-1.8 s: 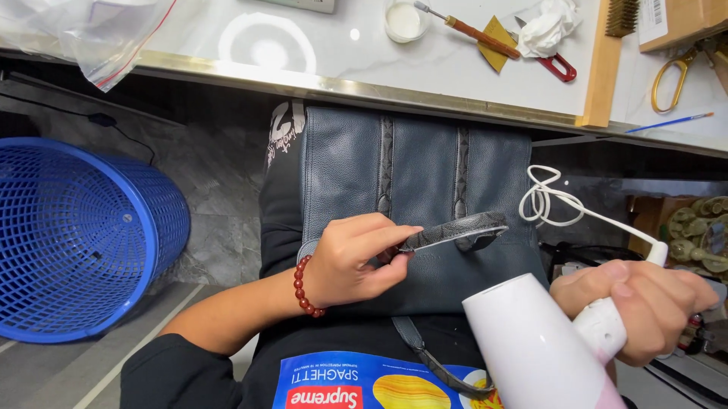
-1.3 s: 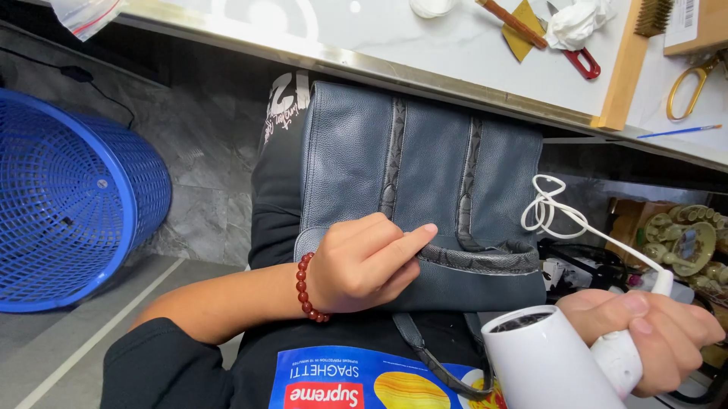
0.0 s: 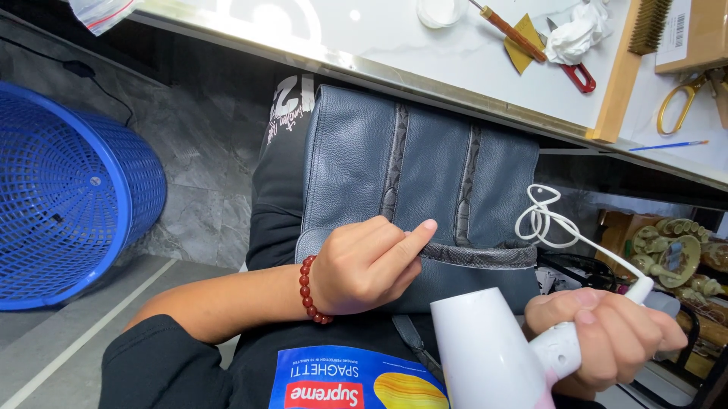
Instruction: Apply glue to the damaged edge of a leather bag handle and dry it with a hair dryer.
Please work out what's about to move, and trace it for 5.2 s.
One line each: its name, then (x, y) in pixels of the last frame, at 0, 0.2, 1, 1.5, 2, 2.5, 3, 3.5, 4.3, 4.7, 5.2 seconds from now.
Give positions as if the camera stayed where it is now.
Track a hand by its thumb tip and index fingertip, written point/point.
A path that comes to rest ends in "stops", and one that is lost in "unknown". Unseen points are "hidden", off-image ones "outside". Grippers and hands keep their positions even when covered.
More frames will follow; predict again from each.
pink and white hair dryer: (498, 358) (495, 355) (506, 361) (596, 351) (546, 383) (532, 359) (531, 341) (556, 280) (505, 167) (514, 166) (551, 149)
dark blue leather bag: (419, 202) (420, 202) (444, 212) (435, 210) (436, 207) (433, 208) (437, 209) (433, 209) (435, 236) (433, 229) (437, 221)
left hand: (411, 252)/(433, 221) (412, 252)/(433, 219) (409, 247)/(437, 220) (412, 249)/(431, 226) (410, 251)/(436, 234) (418, 259)/(434, 235) (415, 254)/(425, 242) (408, 250)/(418, 245) (391, 218)/(404, 226) stops
right hand: (586, 295)/(583, 310) (586, 293)/(581, 308) (602, 295)/(599, 315) (625, 261)/(644, 277) (619, 315)/(630, 335) (612, 279)/(617, 297) (590, 254)/(596, 271) (593, 240)/(604, 247) (558, 168)/(605, 170) (567, 166)/(611, 166) (598, 161)/(621, 160)

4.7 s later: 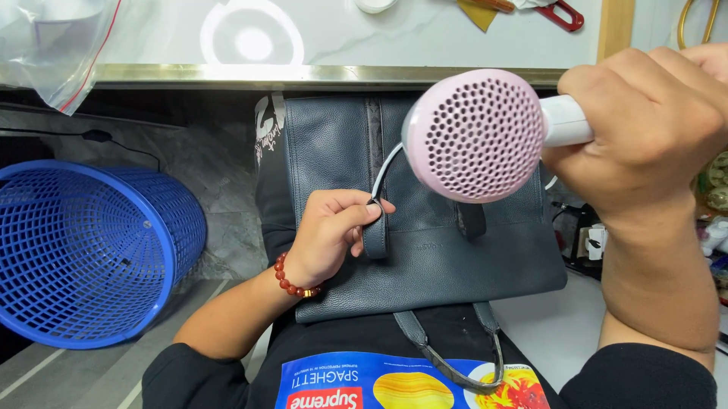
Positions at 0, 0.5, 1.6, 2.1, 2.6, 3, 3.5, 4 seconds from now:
pink and white hair dryer: (482, 134) (522, 106) (534, 209) (516, 188) (474, 240) (509, 227) (505, 242) (506, 218)
dark blue leather bag: (419, 214) (421, 205) (415, 205) (414, 206) (393, 189) (401, 183) (408, 199) (398, 193)
left hand: (372, 208)/(389, 212) (375, 212)/(390, 211) (370, 211)/(387, 212) (370, 211)/(387, 212) (374, 212)/(387, 205) (389, 219)/(398, 203) (385, 216)/(395, 200) (386, 223)/(392, 206)
right hand: (538, 123)/(588, 112) (577, 108)/(602, 101) (570, 153)/(603, 150) (568, 127)/(587, 121) (543, 134)/(547, 148) (569, 150)/(569, 150) (555, 172)/(563, 185) (530, 168)/(548, 169)

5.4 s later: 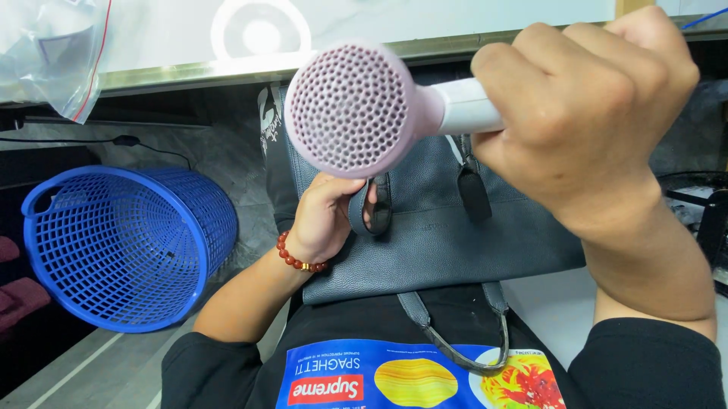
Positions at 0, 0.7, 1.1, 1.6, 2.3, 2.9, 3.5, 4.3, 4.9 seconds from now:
pink and white hair dryer: (366, 110) (481, 77) (515, 149) (538, 148) (420, 204) (506, 164) (506, 197) (471, 217) (480, 252)
dark blue leather bag: (427, 199) (426, 185) (420, 186) (419, 184) (398, 196) (416, 186) (411, 189) (399, 192) (392, 192)
left hand: (356, 177)/(372, 189) (359, 174)/(374, 193) (359, 173)/(377, 189) (373, 183)/(389, 188) (380, 186)/(385, 192) (379, 185)/(389, 193) (377, 184)/(386, 191) (381, 193)/(383, 196) (379, 200)/(377, 202)
right hand: (516, 98)/(536, 108) (593, 89)/(590, 85) (558, 115)/(613, 131) (609, 97)/(623, 118) (467, 136)/(506, 121) (563, 102)/(585, 102) (557, 116)/(581, 118) (544, 138)/(551, 151) (561, 168)/(566, 181)

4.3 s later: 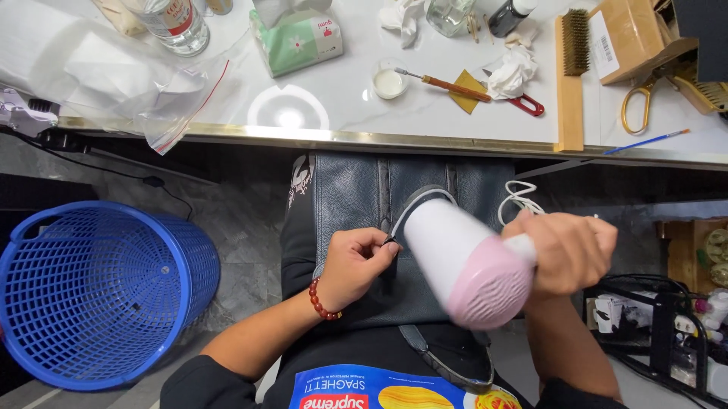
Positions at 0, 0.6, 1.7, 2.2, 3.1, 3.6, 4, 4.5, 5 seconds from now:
pink and white hair dryer: (469, 264) (476, 290) (472, 248) (509, 199) (476, 172) (492, 197) (499, 221) (515, 230) (531, 255)
dark blue leather bag: (407, 248) (406, 244) (408, 258) (428, 251) (428, 247) (425, 245) (422, 244) (416, 241) (412, 238)
left hand: (394, 247)/(394, 251) (395, 249)/(392, 251) (391, 240)/(393, 242) (390, 236)/(390, 245) (389, 237)/(390, 245) (385, 234)/(390, 241) (382, 229)/(390, 236) (386, 229)/(390, 239) (385, 233)/(388, 243)
right hand: (517, 211)/(523, 219) (530, 230)/(533, 239) (533, 202)/(553, 198) (543, 167)/(565, 174) (521, 151)/(544, 150) (509, 162)/(550, 159) (511, 184)/(554, 168) (540, 167)/(555, 171) (559, 178)/(564, 184)

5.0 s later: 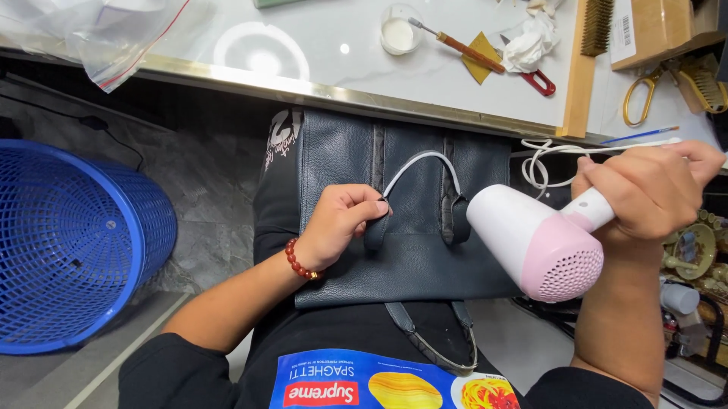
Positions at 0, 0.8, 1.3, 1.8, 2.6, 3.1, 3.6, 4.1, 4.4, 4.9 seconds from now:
pink and white hair dryer: (537, 241) (528, 225) (510, 193) (488, 200) (560, 144) (509, 148) (484, 206) (594, 295) (511, 297) (493, 291)
dark blue leather bag: (409, 212) (410, 211) (417, 206) (415, 213) (419, 215) (427, 222) (422, 229) (387, 181) (375, 180) (376, 183)
left hand: (382, 205)/(383, 217) (386, 210)/(383, 220) (392, 215)/(390, 220) (392, 214)/(389, 219) (381, 200)/(386, 214) (388, 200)/(391, 209) (395, 212)/(403, 198) (406, 247)/(410, 230) (414, 251)/(412, 236) (416, 256)/(414, 240)
right hand: (580, 163)/(584, 170) (562, 156)/(570, 150) (551, 156)/(561, 147) (517, 156)/(533, 149) (575, 168)/(578, 178) (533, 159)/(555, 160) (527, 171)/(545, 168) (523, 186)/(532, 191) (526, 209)/(533, 221) (514, 202)/(516, 213)

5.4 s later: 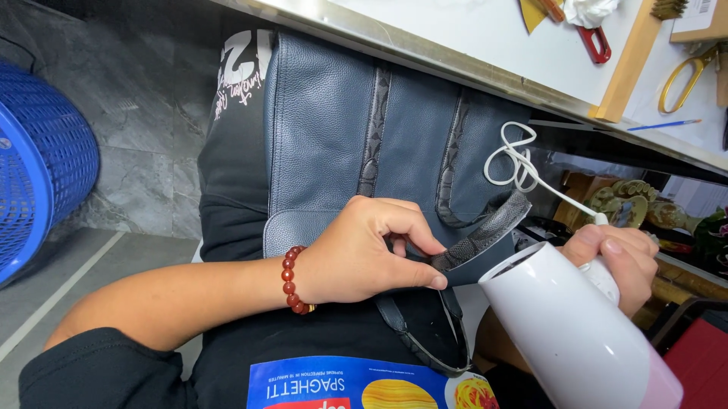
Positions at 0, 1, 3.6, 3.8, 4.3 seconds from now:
pink and white hair dryer: (574, 329) (575, 342) (559, 235) (542, 238) (577, 235)
dark blue leather bag: (394, 173) (400, 178) (422, 231) stops
left hand: (440, 286)/(435, 261) (437, 289)/(435, 265) (426, 186)/(454, 171) (424, 184)/(449, 172) (425, 182)/(454, 167)
right hand: (589, 227)/(603, 240) (602, 241)/(613, 248) (580, 193)/(641, 182) (573, 201)/(633, 187) (582, 213)/(637, 199)

